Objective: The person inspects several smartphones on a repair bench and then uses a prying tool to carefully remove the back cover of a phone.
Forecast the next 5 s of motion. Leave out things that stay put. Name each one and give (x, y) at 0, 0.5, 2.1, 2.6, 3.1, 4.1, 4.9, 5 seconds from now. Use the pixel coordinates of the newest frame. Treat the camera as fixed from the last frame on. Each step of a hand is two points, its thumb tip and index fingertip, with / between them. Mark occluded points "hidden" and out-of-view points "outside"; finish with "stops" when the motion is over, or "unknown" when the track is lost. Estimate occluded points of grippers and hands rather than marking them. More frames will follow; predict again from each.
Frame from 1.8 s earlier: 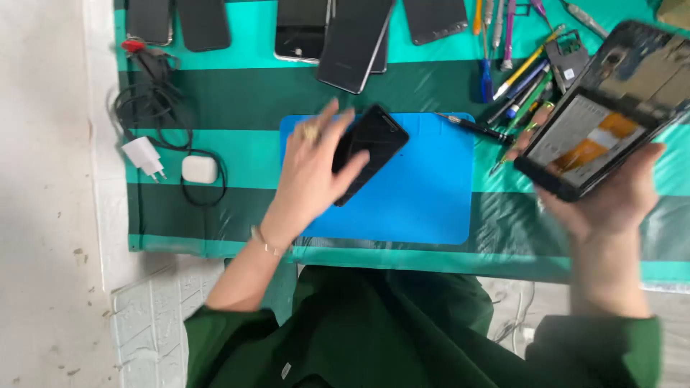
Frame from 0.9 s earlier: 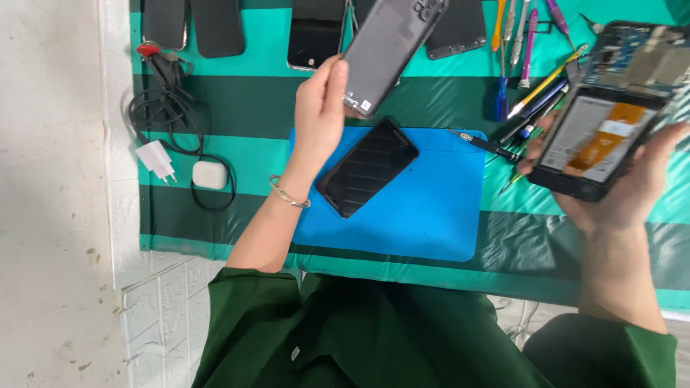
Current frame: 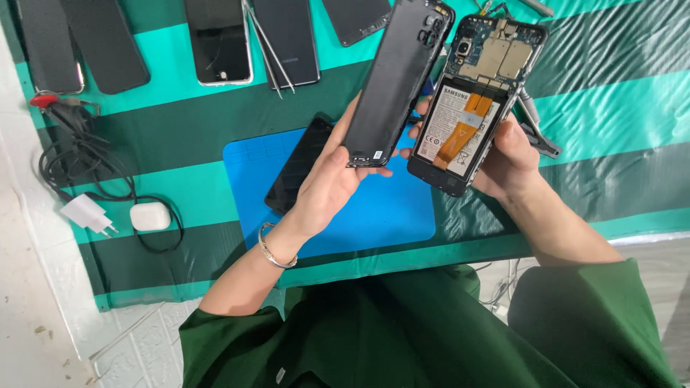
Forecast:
Samsung phone with removable back: (477, 105) (479, 110) (440, 142) (440, 148) (439, 155) (382, 249) (333, 259) (339, 256)
black phone back cover: (397, 82) (399, 80) (445, 133) hidden hidden hidden hidden hidden
left hand: (345, 150)/(361, 99) (349, 155)/(362, 101) (438, 208)/(430, 138) unknown
right hand: (504, 130)/(442, 86) (507, 135)/(443, 84) (433, 176)/(467, 101) unknown

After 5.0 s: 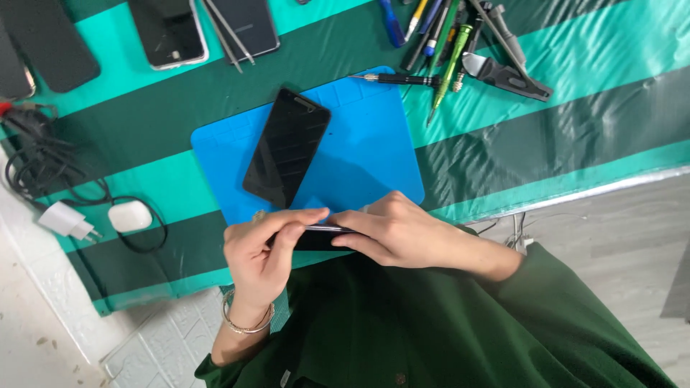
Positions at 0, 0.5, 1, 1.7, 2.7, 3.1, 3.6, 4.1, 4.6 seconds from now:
Samsung phone with removable back: (318, 236) (325, 231) (346, 233) (341, 240) (325, 231) (321, 223) (308, 203) (289, 149) (257, 143)
left hand: (298, 221)/(315, 217) (337, 239)/(338, 224) (336, 238)/(343, 226) (315, 245)/(316, 235) (265, 242)/(291, 241) (248, 220)/(285, 208) (284, 216)/(304, 217) (277, 191)/(304, 203) (233, 184)/(260, 213)
right hand: (335, 238)/(329, 231) (368, 227)/(355, 220) (355, 235)/(344, 229) (365, 235)/(372, 249) (372, 239)/(376, 243) (369, 222)/(370, 217) (347, 226)/(347, 224) (305, 197)/(303, 194) (256, 206)/(249, 194)

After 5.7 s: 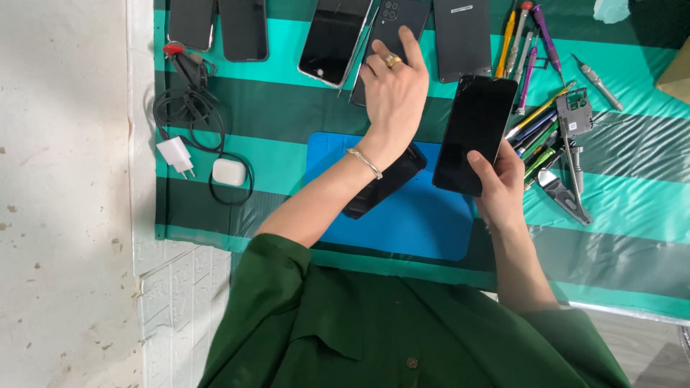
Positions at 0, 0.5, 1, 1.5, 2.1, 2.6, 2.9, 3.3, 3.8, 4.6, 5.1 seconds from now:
Samsung phone with removable back: (474, 135) (451, 103) (433, 101) (435, 107) (428, 74) (417, 66) (417, 71) hidden hidden hidden hidden
dark Nexus phone without sticker: (388, 181) (388, 181) (392, 172) (328, 154) (373, 171) stops
dark Samsung phone with square camera: (389, 45) (432, 75) (401, 100) (425, 95) (401, 72) (390, 53) (397, 100) stops
silver-edged smartphone: (334, 39) (334, 39) (334, 39) (334, 39) (334, 39) (324, 32) (383, 50) (384, 42) (394, 68) stops
left hand: (390, 58)/(401, 28) (421, 111)/(421, 72) (395, 205)/(367, 152) (305, 167)/(348, 146) (326, 67)/(299, 43) (323, 24)/(313, 31) (382, 53)/(363, 62) (394, 61)/(355, 38) (376, 138)/(350, 82) (369, 201)/(353, 168) (326, 202)/(349, 207)
right hand: (472, 154)/(470, 142) (442, 116)/(445, 81) (416, 96)/(417, 69) (426, 88)/(431, 57) (408, 52)/(406, 26) (392, 91)/(423, 40) (426, 75)/(438, 42) (431, 78)/(441, 44) (461, 222)/(435, 183) (412, 300)/(420, 294) (467, 252)/(491, 248)

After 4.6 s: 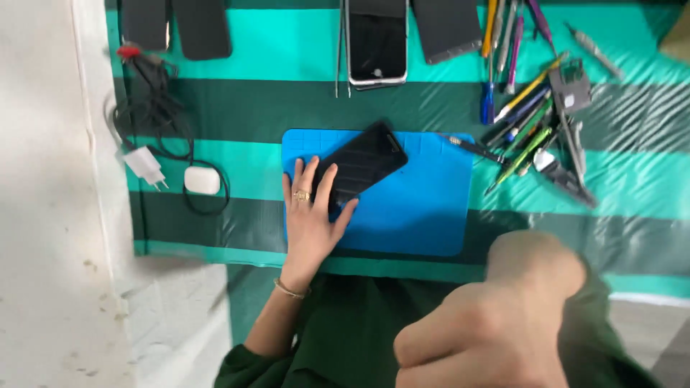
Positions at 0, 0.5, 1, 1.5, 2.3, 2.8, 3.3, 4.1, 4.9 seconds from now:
dark Nexus phone without sticker: (361, 164) (361, 164) (361, 164) (361, 164) (350, 157) (369, 146) (372, 152) (331, 172) (421, 164)
left hand: (357, 199)/(336, 165) (305, 206)/(333, 208) (475, 320)/(477, 275) (374, 281)/(383, 273) (343, 184)/(349, 153) (331, 180)/(364, 146) (335, 202)/(355, 143) (334, 218)/(327, 165) (365, 181)/(405, 162)
right hand: (398, 321)/(409, 311) (466, 251)/(493, 245) (507, 233)/(447, 185) (395, 319)/(391, 316) (434, 219)/(429, 210) (447, 237)/(436, 228) (491, 318)/(465, 308) outside outside/(496, 384)

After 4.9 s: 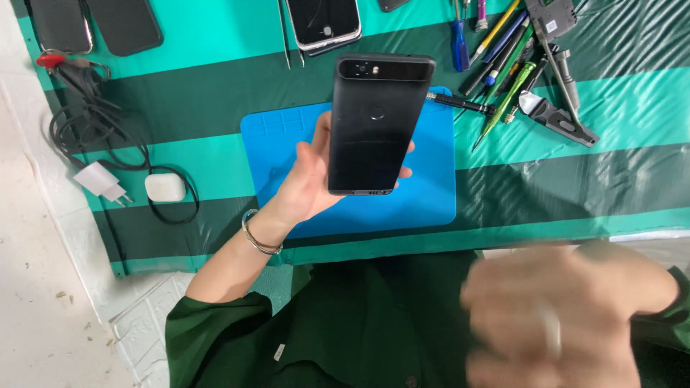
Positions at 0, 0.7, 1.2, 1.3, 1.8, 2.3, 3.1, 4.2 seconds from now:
dark Nexus phone without sticker: (377, 124) (317, 152) (344, 154) (348, 150) (348, 152) (366, 151) (404, 151) (347, 119)
dark Nexus phone with white sticker: (392, 4) hidden hidden hidden hidden hidden hidden outside
metal cross-shaped wrench: (556, 73) (556, 73) (556, 73) (541, 57) (561, 68) (563, 86) stops
left hand: (307, 153)/(355, 124) (312, 163)/(294, 84) (364, 174)/(316, 105) (367, 174)/(311, 109) (369, 170)/(316, 131) (385, 166)/(351, 139) (426, 176)/(376, 121) (349, 154)/(326, 94)
right hand: outside/(482, 365) (579, 41)/(574, 40) (548, 72)/(562, 39) (544, 75)/(556, 41) (563, 78)/(568, 58) (533, 94)/(547, 46) (453, 155)/(424, 136) outside

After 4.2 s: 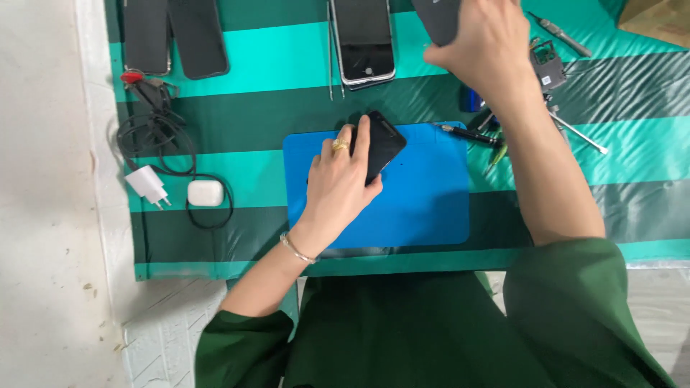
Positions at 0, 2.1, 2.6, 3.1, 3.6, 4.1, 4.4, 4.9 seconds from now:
dark Nexus phone without sticker: (375, 145) hidden hidden (444, 29) stops
dark Nexus phone with white sticker: (440, 19) (280, 226) (314, 210) (344, 200) (394, 270) outside (494, 298) (485, 140)
black pry tool with metal blade: (542, 155) (542, 155) (542, 155) (548, 159) (554, 164) (633, 333) outside (609, 144)
left hand: (377, 174)/(365, 120) (236, 210)/(320, 158) (277, 188)/(315, 152) (304, 185)/(320, 145) (347, 256)/(392, 195) outside/(515, 299) (397, 302)/(584, 173) (461, 211)/(532, 92)

